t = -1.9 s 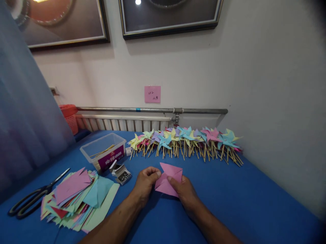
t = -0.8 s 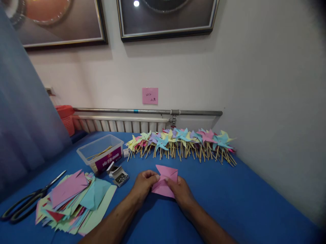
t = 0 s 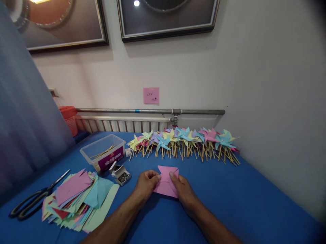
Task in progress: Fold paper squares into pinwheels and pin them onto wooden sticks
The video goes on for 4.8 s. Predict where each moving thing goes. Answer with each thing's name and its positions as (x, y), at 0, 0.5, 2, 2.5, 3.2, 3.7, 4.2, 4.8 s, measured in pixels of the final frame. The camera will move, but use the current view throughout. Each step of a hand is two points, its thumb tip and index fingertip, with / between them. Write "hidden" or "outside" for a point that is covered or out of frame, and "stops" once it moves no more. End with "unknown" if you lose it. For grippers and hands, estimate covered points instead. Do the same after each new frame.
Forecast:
left hand: (164, 174)/(160, 179) (164, 174)/(159, 178) (165, 177)/(158, 180) stops
right hand: (168, 172)/(165, 182) (165, 176)/(163, 177) (164, 176)/(162, 176) (164, 177)/(162, 176) (169, 171)/(165, 174) (167, 174)/(167, 179) (165, 175)/(166, 182) (163, 176)/(166, 182)

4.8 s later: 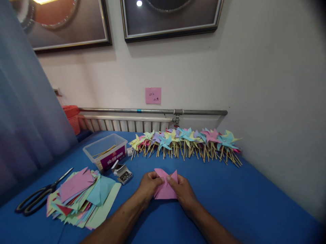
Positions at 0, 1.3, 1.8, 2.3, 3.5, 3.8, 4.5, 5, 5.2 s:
pink paper square pinwheel: (166, 184) (166, 185) (165, 184) (160, 176) (164, 183) (165, 184) (164, 184) (164, 184) (162, 180)
left hand: (166, 179)/(161, 181) (168, 179)/(160, 182) (167, 178)/(159, 181) (159, 172)/(155, 173) (167, 180)/(166, 178) (167, 177)/(165, 179) (167, 178)/(166, 177) (166, 180)/(166, 178) (163, 175)/(163, 174)
right hand: (165, 175)/(167, 182) (166, 175)/(167, 181) (167, 174)/(169, 182) (169, 172)/(165, 174) (167, 173)/(165, 179) (167, 172)/(167, 181) (165, 175)/(164, 178) (164, 176)/(164, 179) (166, 174)/(166, 175)

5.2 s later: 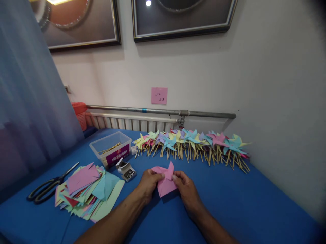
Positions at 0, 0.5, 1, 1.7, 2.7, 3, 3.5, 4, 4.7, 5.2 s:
pink paper square pinwheel: (166, 180) (161, 175) (164, 175) (165, 176) (165, 178) (162, 175) (164, 175) (166, 176) (167, 180) (170, 184)
left hand: (167, 175)/(167, 174) (161, 169)/(161, 169) (166, 172)/(166, 173) (168, 175)/(167, 173) (168, 174)/(165, 174) (164, 171)/(162, 172) (167, 174)/(165, 173) (168, 175)/(166, 175) (170, 175)/(168, 177) (174, 180)/(172, 180)
right hand: (171, 174)/(170, 176) (169, 186)/(165, 173) (167, 182)/(165, 183) (170, 179)/(172, 187) (172, 175)/(172, 182) (171, 181)/(168, 179) (169, 178)/(169, 186) (170, 179)/(172, 188) (171, 173)/(171, 174) (169, 178)/(168, 178)

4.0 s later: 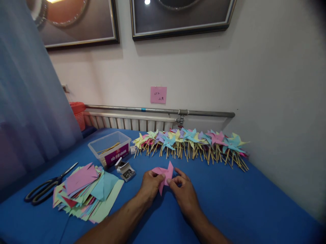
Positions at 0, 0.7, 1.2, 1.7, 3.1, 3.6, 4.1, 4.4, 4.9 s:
pink paper square pinwheel: (165, 176) (167, 179) (169, 184) (175, 178) (172, 178) stops
left hand: (168, 175)/(165, 174) (169, 175)/(168, 176) (173, 179)/(171, 180) (167, 178)/(166, 178) (165, 180)/(166, 184) (164, 180)/(165, 184) (169, 175)/(165, 175) (171, 179)/(166, 180) (171, 178)/(166, 180)
right hand: (170, 179)/(171, 187) (170, 173)/(170, 173) (168, 177)/(167, 178) (175, 173)/(175, 175) (168, 176)/(169, 179) (167, 178)/(168, 180) (171, 174)/(170, 175) (168, 176)/(168, 177) (168, 177)/(166, 177)

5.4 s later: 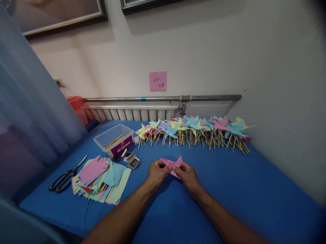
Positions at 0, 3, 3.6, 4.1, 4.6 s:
thin wooden stick: hidden hidden (157, 157) (146, 167) (146, 167)

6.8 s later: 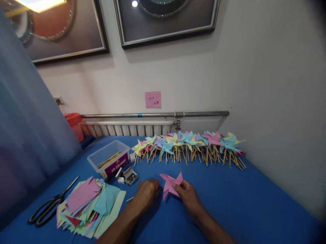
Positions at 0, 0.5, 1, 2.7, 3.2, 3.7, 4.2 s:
left hand: (157, 188)/(158, 192) (160, 192)/(161, 197) (158, 195)/(161, 199) (167, 186)/(167, 190) stops

